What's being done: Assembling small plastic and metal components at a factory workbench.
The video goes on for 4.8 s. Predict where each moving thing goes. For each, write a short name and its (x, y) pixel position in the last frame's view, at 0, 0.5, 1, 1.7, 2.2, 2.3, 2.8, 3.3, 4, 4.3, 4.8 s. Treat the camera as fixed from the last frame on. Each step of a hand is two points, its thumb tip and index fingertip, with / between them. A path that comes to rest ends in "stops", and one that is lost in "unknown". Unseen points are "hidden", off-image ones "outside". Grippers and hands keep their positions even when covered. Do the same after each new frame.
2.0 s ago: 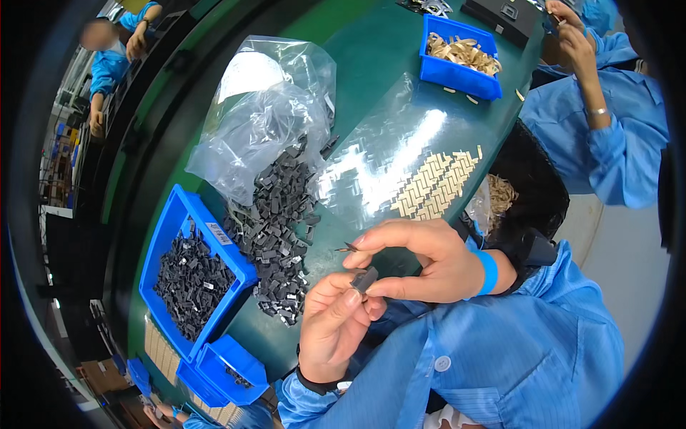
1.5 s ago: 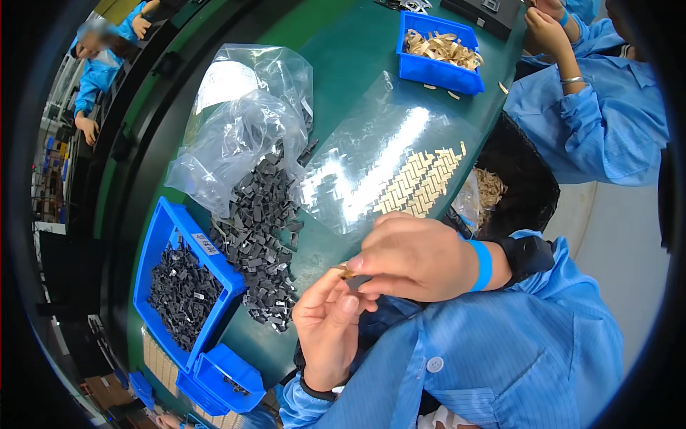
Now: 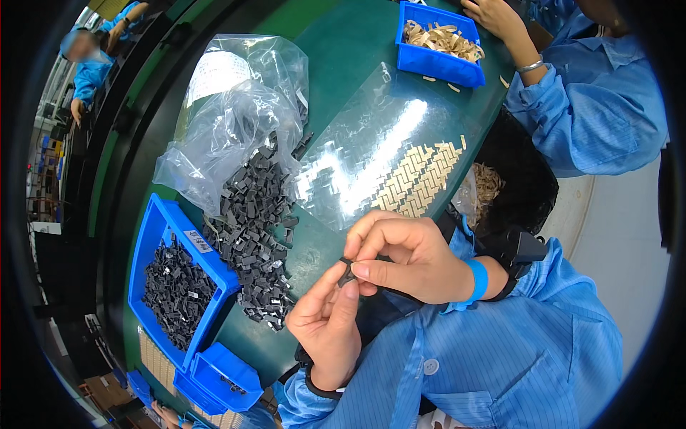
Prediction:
small black plastic housing: (346, 277) (349, 280) (349, 278) (348, 277) (349, 287) (350, 285) (385, 271) hidden hidden hidden hidden
left hand: (352, 287)/(339, 259) (355, 291)/(342, 262) (345, 288)/(341, 267) (339, 287)/(336, 263) (356, 297)/(341, 258) (356, 292)/(352, 253) (384, 283)/(376, 240) (368, 280)/(381, 256) (165, 328)/(136, 324) (336, 327)/(300, 274) (396, 246)/(390, 226)
right hand: (362, 272)/(363, 270) (362, 275)/(368, 271) (358, 279)/(370, 275) (361, 275)/(363, 269) (366, 292)/(364, 286) (363, 282)/(365, 282) (386, 269)/(400, 259) (384, 285)/(395, 264) (414, 265)/(418, 245) (416, 261)/(413, 234) (417, 248)/(411, 227)

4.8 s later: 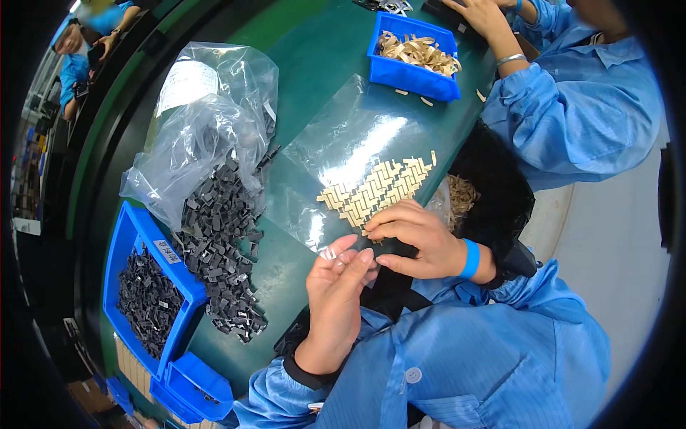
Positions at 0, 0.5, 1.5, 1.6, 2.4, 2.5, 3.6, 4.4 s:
thin black adhesive strip: hidden (368, 229) (333, 273) (334, 279) (346, 290) (346, 290) (331, 284) hidden
left hand: (362, 256)/(356, 236) (356, 251)/(348, 230) (337, 289)/(334, 274) (330, 292)/(333, 276) (338, 294)/(341, 285) (337, 295)/(341, 285) (325, 291)/(322, 280) (318, 295)/(310, 286)
right hand: (383, 258)/(376, 237) (374, 238)/(369, 222) (347, 273)/(342, 266) (349, 279)/(342, 270) (354, 287)/(350, 279) (354, 286)/(350, 278) (342, 286)/(333, 286) (478, 181)/(484, 181)

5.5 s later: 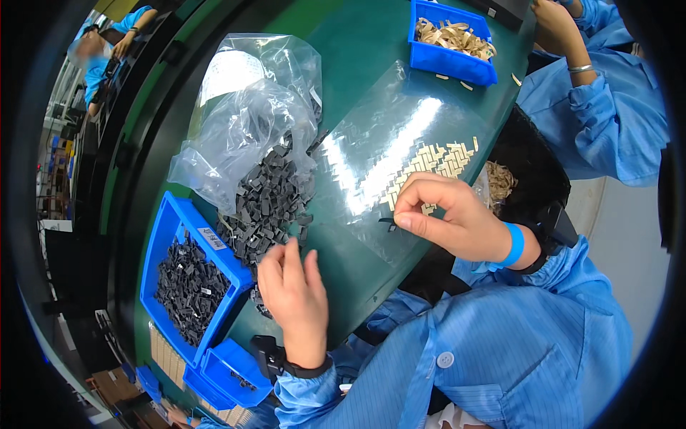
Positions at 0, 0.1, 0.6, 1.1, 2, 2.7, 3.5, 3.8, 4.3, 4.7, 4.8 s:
small black plastic housing: hidden hidden (322, 272) (361, 277) (363, 278) (366, 279) (363, 281) (362, 285) (359, 280) (362, 286) (365, 292)
thin black adhesive strip: (387, 221) (382, 227) (366, 241) (360, 268) (358, 267) (361, 267) (359, 269) (356, 278) (354, 272) (357, 280) (363, 289)
left hand: (317, 257)/(297, 242) (304, 251)/(287, 238) (319, 287)/(306, 258) (354, 292)/(350, 259) (360, 291)/(354, 263) (361, 293)/(357, 266) (360, 293)/(357, 267) (360, 291)/(359, 271) (359, 285)/(344, 260) (364, 299)/(333, 260) (364, 305)/(327, 259)
right hand: (403, 223)/(403, 221) (400, 226)/(401, 224) (381, 247)/(381, 241) (373, 277)/(377, 271) (373, 277)/(378, 274) (376, 278)/(378, 275) (375, 278)/(380, 275) (372, 285)/(378, 282) (369, 285)/(372, 278) (373, 291)/(374, 277) (377, 299)/(377, 285)

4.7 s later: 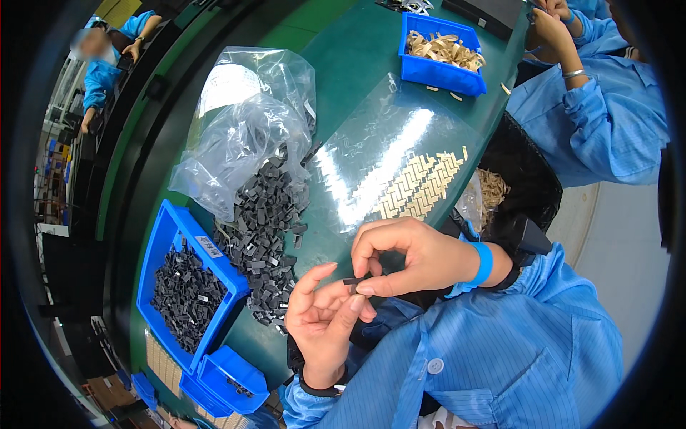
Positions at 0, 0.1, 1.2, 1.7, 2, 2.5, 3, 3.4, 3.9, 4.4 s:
clear sheet of tan adhesive strips: (387, 168) (387, 168) (387, 168) (387, 168) (387, 168) (383, 177) (375, 182) (387, 177) stops
small black plastic housing: (355, 286) (358, 293) (369, 288) hidden hidden hidden hidden hidden hidden hidden
thin black adhesive strip: hidden hidden hidden hidden hidden hidden (371, 228) (375, 214) (366, 258) (376, 275)
left hand: (357, 300)/(327, 262) (357, 306)/(322, 261) (352, 296)/(363, 280) (211, 335)/(207, 326) (226, 319)/(191, 302) (364, 248)/(357, 227) (366, 249)/(353, 228) (357, 259)/(288, 245) (371, 269)/(371, 259) (376, 284)/(374, 272)
right hand: (366, 292)/(366, 278) (370, 299)/(370, 286) (372, 299)/(380, 279) (403, 280)/(410, 250) (407, 265)/(407, 242) (402, 269)/(398, 254) (378, 235)/(373, 223) (385, 217)/(387, 218) (381, 257)/(376, 247) (385, 278)/(386, 269)

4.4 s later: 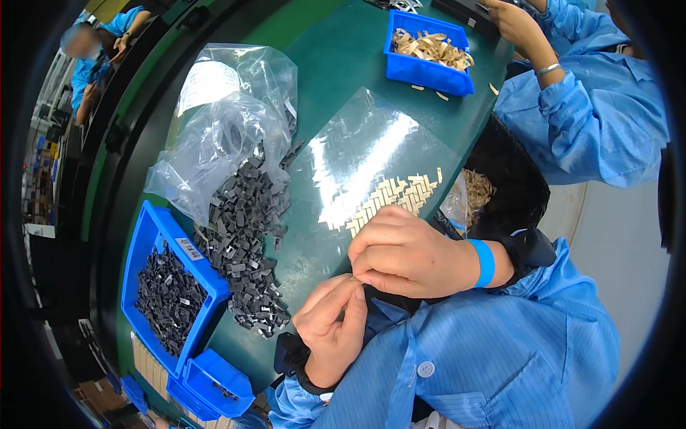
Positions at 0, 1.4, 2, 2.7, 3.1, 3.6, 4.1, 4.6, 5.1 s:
small black plastic housing: hidden hidden hidden hidden hidden hidden hidden (302, 288) (330, 291)
thin black adhesive strip: (357, 279) (348, 281) (354, 285) (338, 279) (349, 281) (362, 285) (347, 228) (336, 262) (330, 280)
left hand: (357, 288)/(356, 276) (346, 289)/(344, 277) (350, 293)/(348, 281) (332, 286)/(340, 277) (346, 304)/(348, 292) (353, 300)/(356, 289) (275, 268)/(258, 259) (297, 298)/(289, 271) (319, 308)/(317, 276)
right hand: (366, 283)/(367, 274) (362, 288)/(359, 285) (364, 287)/(353, 285) (507, 180)/(511, 178) (376, 273)/(373, 277) (364, 281)/(367, 283) (362, 221)/(360, 229) (351, 262)/(350, 260) (347, 282)/(348, 278)

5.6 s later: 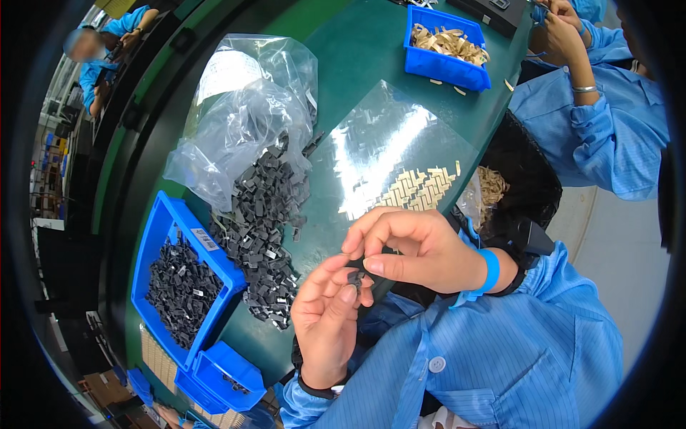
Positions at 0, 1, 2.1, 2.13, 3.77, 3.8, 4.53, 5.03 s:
small black plastic housing: (356, 279) (337, 282) (361, 283) stops
left hand: (348, 292)/(344, 261) (325, 283)/(326, 260) (344, 293)/(347, 270) (344, 294)/(347, 271) (360, 294)/(348, 267) (361, 295)/(348, 267) (365, 297)/(353, 271) (362, 298)/(356, 273)
right hand: (373, 268)/(374, 266) (375, 275)/(370, 272) (376, 275)/(372, 274) (376, 275)/(372, 274) (369, 281)/(371, 279) (369, 281)/(371, 279) (372, 286)/(376, 281) (374, 288)/(381, 282)

